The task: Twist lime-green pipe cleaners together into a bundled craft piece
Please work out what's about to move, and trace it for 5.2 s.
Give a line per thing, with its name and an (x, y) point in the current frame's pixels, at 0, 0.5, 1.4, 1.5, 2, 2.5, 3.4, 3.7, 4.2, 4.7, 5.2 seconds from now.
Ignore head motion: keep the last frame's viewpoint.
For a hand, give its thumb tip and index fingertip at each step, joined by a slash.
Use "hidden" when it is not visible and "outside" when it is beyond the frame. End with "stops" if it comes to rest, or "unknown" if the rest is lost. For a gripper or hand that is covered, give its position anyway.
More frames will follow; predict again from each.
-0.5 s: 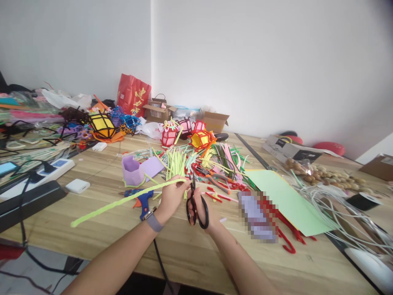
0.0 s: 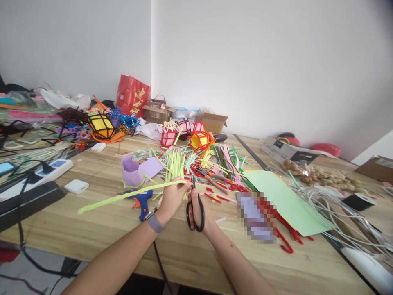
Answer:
black-handled scissors: (195, 202) (204, 195) (202, 208) stops
small bunch of lime-green pipe cleaners: (132, 193) (165, 159) (155, 160) (154, 159) (147, 165) (148, 162) (210, 172) (204, 176) (194, 167) (175, 163) (172, 160)
lilac pipe cleaner: (220, 220) (201, 249) stops
left hand: (191, 182)/(191, 187) (192, 182)/(188, 191) (164, 169)/(163, 177) (162, 170)/(162, 176) (164, 173)/(162, 179) (161, 173)/(163, 179) (199, 201)/(194, 210) (200, 204)/(194, 210) (200, 199)/(193, 201) (192, 182)/(188, 188) (192, 182)/(190, 188)
right hand: (189, 189)/(187, 201) (201, 193)/(207, 190) (192, 177)/(191, 181) (175, 171)/(176, 171) (176, 168)/(180, 174) (183, 182)/(187, 190) (201, 181)/(199, 190) (195, 185)/(194, 190) (197, 184)/(196, 182) (188, 190)/(187, 199) (189, 188)/(188, 199)

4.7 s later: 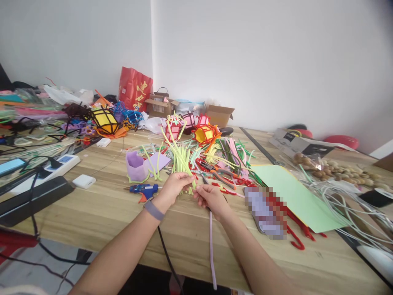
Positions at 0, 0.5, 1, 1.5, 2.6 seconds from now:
small bunch of lime-green pipe cleaners: (179, 157) (176, 155) (180, 152) (192, 151) (183, 152)

